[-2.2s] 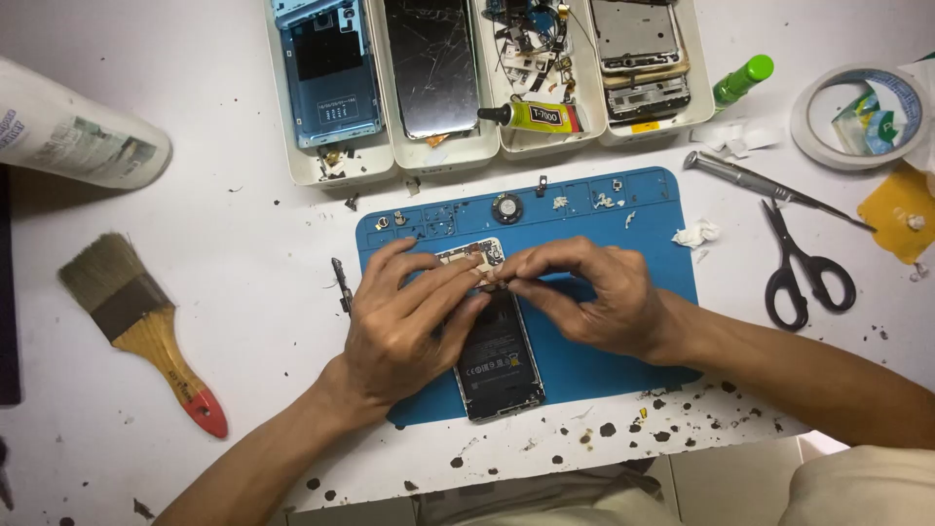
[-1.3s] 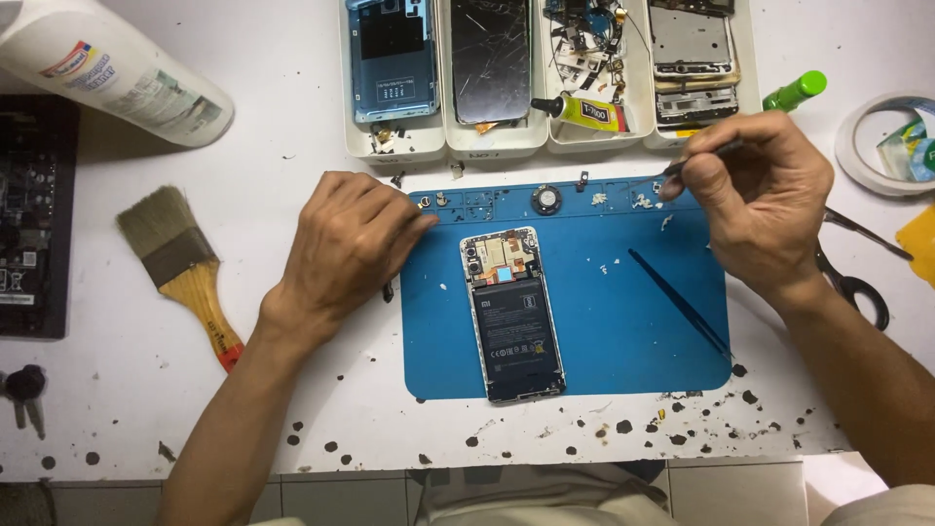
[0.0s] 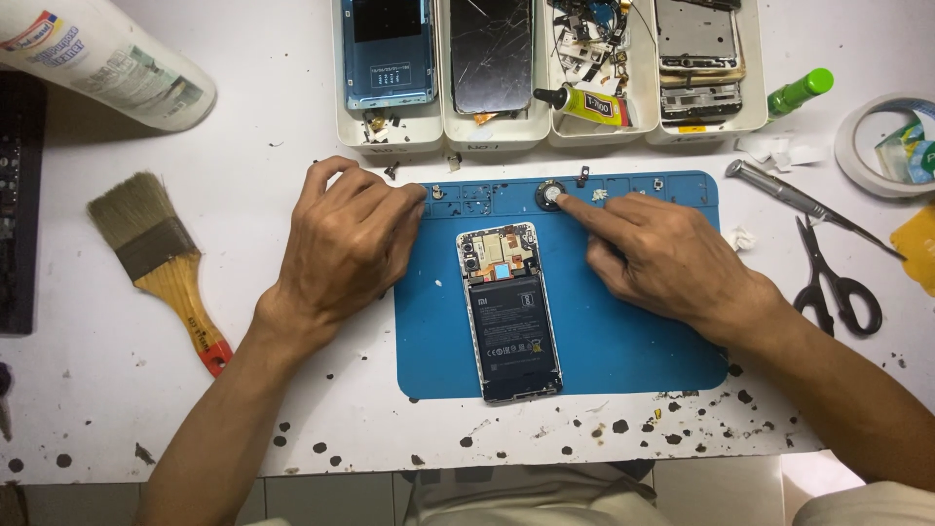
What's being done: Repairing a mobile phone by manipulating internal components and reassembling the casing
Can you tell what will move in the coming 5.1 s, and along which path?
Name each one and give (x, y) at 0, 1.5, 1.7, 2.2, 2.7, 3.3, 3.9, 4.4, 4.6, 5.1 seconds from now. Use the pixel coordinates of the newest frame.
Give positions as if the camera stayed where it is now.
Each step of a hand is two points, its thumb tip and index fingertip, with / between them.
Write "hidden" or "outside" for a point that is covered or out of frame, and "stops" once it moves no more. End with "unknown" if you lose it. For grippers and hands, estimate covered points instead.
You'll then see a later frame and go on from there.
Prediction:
small precision screwdriver with black handle: (587, 205) (521, 183) (522, 183) (523, 182) (518, 182) (518, 181) (526, 176) (527, 186) (525, 187) (588, 212)
left hand: (419, 199)/(421, 198) (385, 200)/(378, 199) (386, 200)/(380, 202) (385, 198)/(381, 208) (391, 204)/(385, 206) (390, 202)/(386, 206) (486, 245)/(465, 193) (473, 235)/(473, 235) (470, 237)/(470, 237) (469, 248)/(462, 233)
right hand: (590, 224)/(562, 202) (503, 207)/(496, 183) (508, 201)/(503, 181) (504, 200)/(500, 182) (501, 198)/(495, 175) (502, 197)/(496, 174) (538, 179)/(527, 154) (539, 189)/(527, 167) (541, 187)/(529, 166) (602, 213)/(595, 190)

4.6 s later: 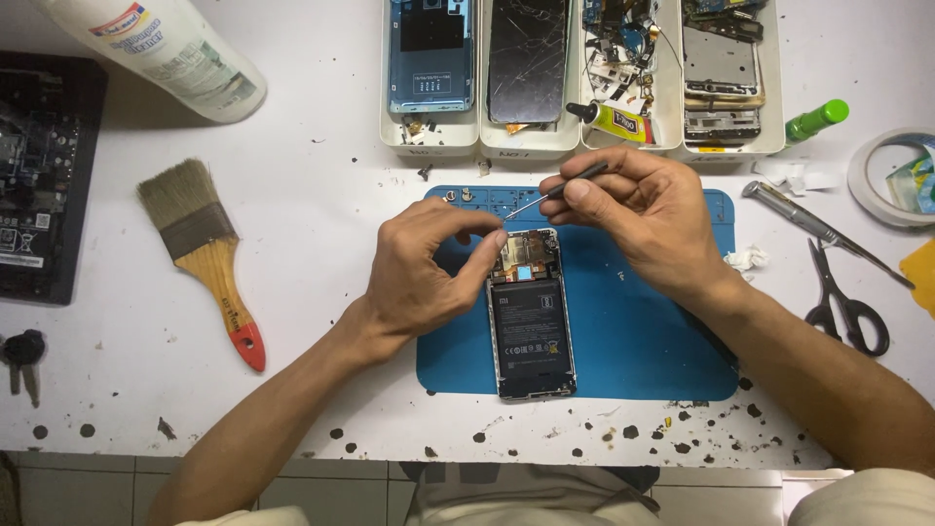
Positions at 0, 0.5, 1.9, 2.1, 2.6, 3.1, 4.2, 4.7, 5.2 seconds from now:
small precision screwdriver with black handle: (557, 190) (612, 219) (599, 220) (598, 221) (601, 219) (596, 224) (586, 230) stops
left hand: (501, 234)/(501, 234) (498, 246)/(491, 231) (548, 302)/(550, 248) (547, 301)/(549, 250) (560, 305)/(558, 243) (562, 311)/(558, 245) (556, 302)/(555, 247) stops
right hand: (572, 191)/(561, 171) (626, 220)/(620, 198) (611, 221)/(609, 202) (612, 221)/(610, 202) (612, 221)/(610, 202) (608, 231)/(606, 205) (584, 241)/(582, 212) (578, 243)/(572, 222) (579, 243)/(573, 216)

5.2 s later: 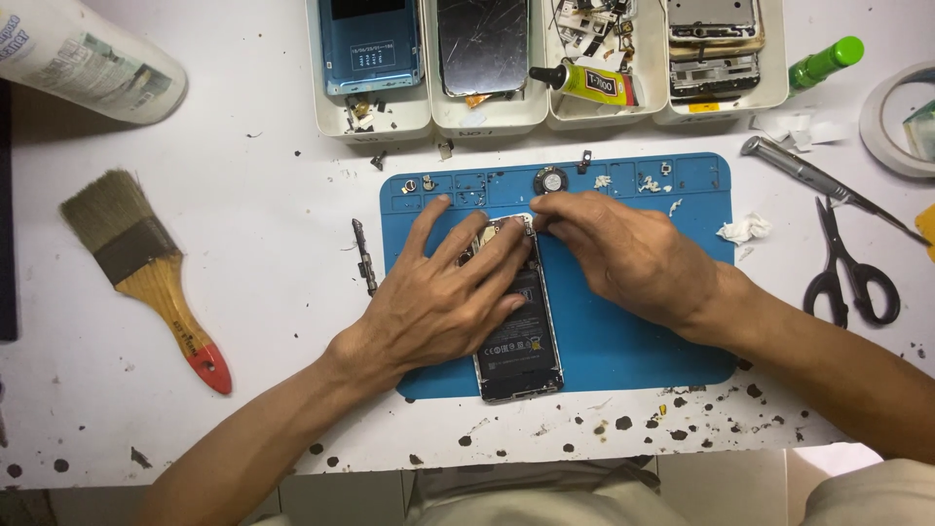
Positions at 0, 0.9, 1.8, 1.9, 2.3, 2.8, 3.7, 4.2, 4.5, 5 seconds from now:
small precision screwdriver with black handle: (552, 221) (558, 215) (570, 194) (570, 194) (571, 193) (574, 196) (567, 206) (563, 212) (557, 222) (548, 227)
right hand: (553, 231)/(541, 204) (562, 220)/(559, 186) (571, 196)/(576, 173) (570, 197)/(573, 175) (566, 199)/(570, 177) (573, 198)/(578, 174) (568, 211)/(574, 187) (567, 216)/(569, 195) (564, 226)/(561, 207) (547, 238)/(537, 216)

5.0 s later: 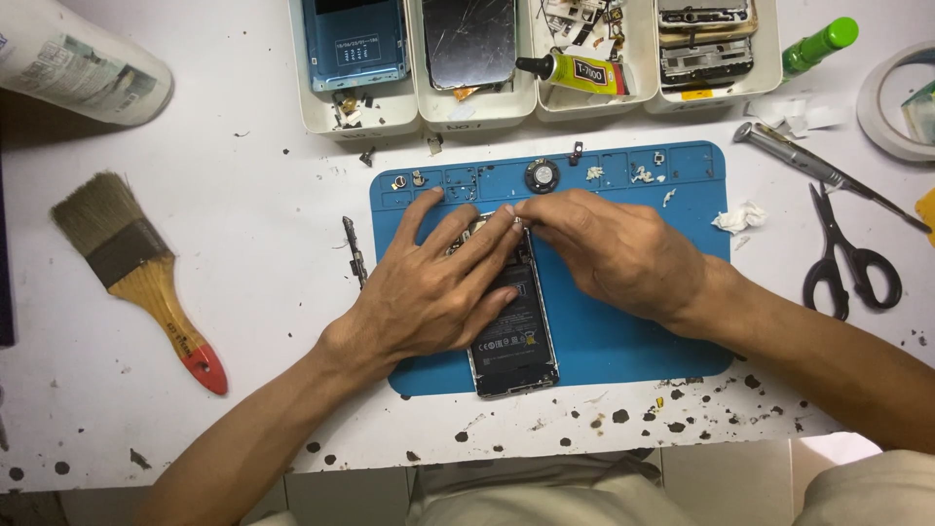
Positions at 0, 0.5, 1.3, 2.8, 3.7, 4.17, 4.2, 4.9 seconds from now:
left hand: (518, 288)/(516, 227) (517, 284)/(515, 239) (514, 289)/(514, 230) (514, 289)/(516, 229) (470, 317)/(460, 282) (475, 320)/(460, 288) (475, 321)/(461, 288) (501, 369)/(466, 351)

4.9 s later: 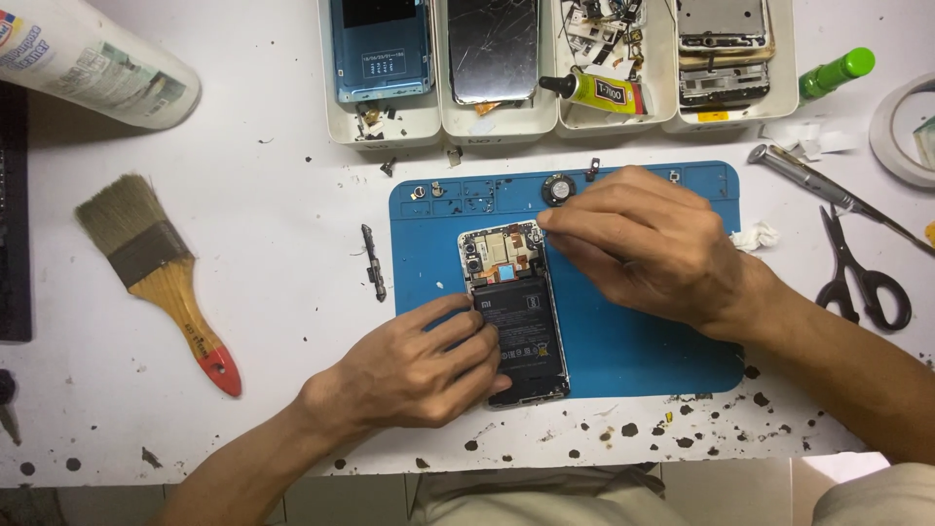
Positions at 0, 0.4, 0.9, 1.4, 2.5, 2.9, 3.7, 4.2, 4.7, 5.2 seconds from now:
small precision screwdriver with black handle: (546, 228) (548, 231) (549, 232) (554, 225) (547, 230) (546, 236) (551, 233) (554, 236) (660, 153) (619, 211)
left hand: (518, 379)/(483, 361) (517, 379)/(486, 357) (511, 342)/(498, 275) (455, 290)/(457, 248) (430, 261)/(440, 245) (483, 291)/(480, 224) (488, 271)/(489, 234) (483, 274)/(489, 249) (489, 271)/(500, 241) (520, 246)/(559, 203)
right hand: (548, 238)/(548, 220) (556, 230)/(550, 225) (559, 227)/(551, 226) (558, 232)/(548, 207) (552, 227)/(545, 222) (552, 235)/(543, 228) (552, 239)/(550, 227) (545, 243)/(555, 229) (675, 193)/(688, 163) (634, 232)/(634, 207)

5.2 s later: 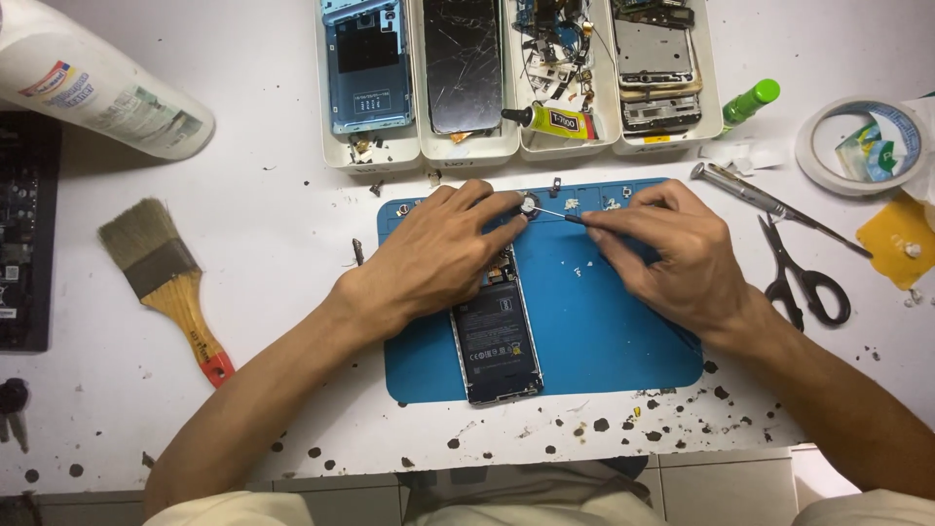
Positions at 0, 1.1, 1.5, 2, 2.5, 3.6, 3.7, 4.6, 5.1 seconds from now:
small precision screwdriver with black handle: (576, 218) (568, 258) (529, 213) (485, 204) (490, 198) (500, 209) (497, 212) (502, 195) (505, 203)
left hand: (494, 254)/(526, 214) (448, 241)/(443, 231) (402, 246)/(406, 228) (402, 247)/(406, 234) (401, 246)/(405, 233) (422, 254)/(420, 230) (439, 263)/(442, 241) (398, 231)/(401, 224) (370, 218)/(381, 213)
right hand: (590, 236)/(587, 214) (568, 274)/(552, 256) (519, 226)/(509, 211) (474, 220)/(469, 205) (480, 206)/(475, 195) (516, 185)/(491, 200) (515, 189)/(489, 205) (528, 169)/(505, 180) (491, 205)/(487, 200)

